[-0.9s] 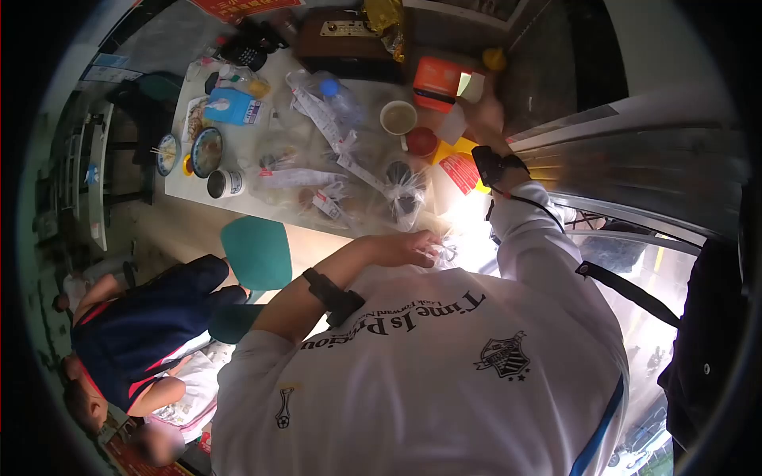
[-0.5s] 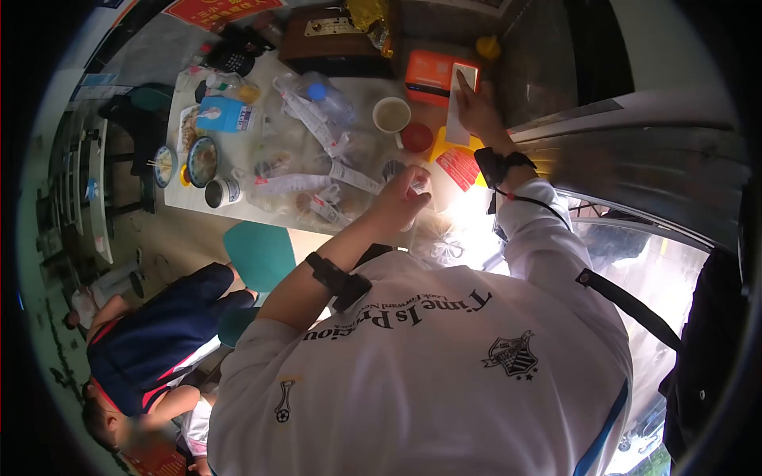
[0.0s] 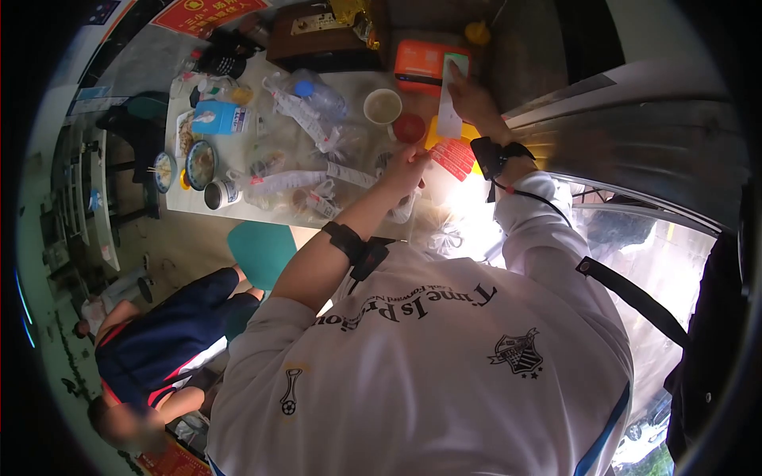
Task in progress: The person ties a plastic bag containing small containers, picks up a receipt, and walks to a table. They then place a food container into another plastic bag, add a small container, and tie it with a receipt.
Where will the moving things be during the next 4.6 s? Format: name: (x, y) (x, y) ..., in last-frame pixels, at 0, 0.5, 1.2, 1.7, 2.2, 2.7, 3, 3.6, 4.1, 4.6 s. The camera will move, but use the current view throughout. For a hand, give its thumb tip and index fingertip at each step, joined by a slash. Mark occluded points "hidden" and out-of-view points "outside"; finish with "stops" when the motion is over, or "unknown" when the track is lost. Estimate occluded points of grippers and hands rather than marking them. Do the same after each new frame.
white paper receipt: (450, 107) (444, 124) (521, 143) (456, 163) (423, 209) (397, 232) (406, 237) (419, 280) (426, 239) (439, 237)
red sticker strip: hidden hidden (426, 144) (413, 166) (411, 163) (408, 180) (422, 183) (434, 280) (443, 239) hidden
tied plastic bag with food containers: (438, 230) (438, 230) (438, 230) (438, 230) (438, 230) (438, 230) (438, 230) (438, 230) (446, 226) (457, 223)
left hand: (431, 156)/(429, 153) (435, 158)/(441, 154) (428, 157)/(429, 153) (411, 177)/(417, 186) (389, 216)/(395, 204) (397, 207)/(409, 197) (404, 214)/(417, 206) (415, 287)/(423, 279) (433, 239)/(431, 233) (444, 235)/(451, 234)
right hand: (453, 85)/(451, 60) (460, 158)/(458, 153) (517, 144)/(516, 144) (423, 195)/(443, 173) (413, 177)/(405, 176) (412, 187)/(412, 175) (413, 207)/(422, 180) (441, 287)/(445, 275) (452, 245)/(451, 242) (458, 234)/(458, 230)

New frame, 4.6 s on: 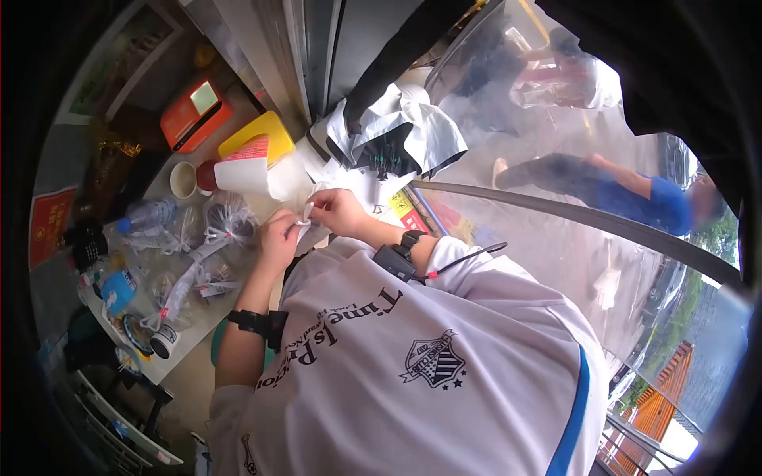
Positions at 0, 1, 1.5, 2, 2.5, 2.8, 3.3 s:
white paper receipt: (302, 228) (295, 237) (291, 245) (278, 243) (275, 242) (265, 236) (247, 232)
red sticker strip: hidden hidden hidden hidden (298, 220) (293, 223) (270, 217)
tied plastic bag with food containers: (300, 205) (298, 203) (304, 204) (300, 240) (301, 242) (289, 245) (275, 240)
left hand: (297, 225)/(302, 218) (294, 230)/(291, 224) (290, 239)/(286, 240) (252, 248)/(272, 246) (247, 249)/(251, 241) (233, 247)/(243, 237) (224, 250)/(235, 242)
right hand: (311, 212)/(311, 208) (310, 233)/(298, 221) (311, 227)/(306, 220) (297, 224)/(291, 216) (300, 223)/(298, 212) (295, 224)/(294, 217) (272, 218)/(276, 212)

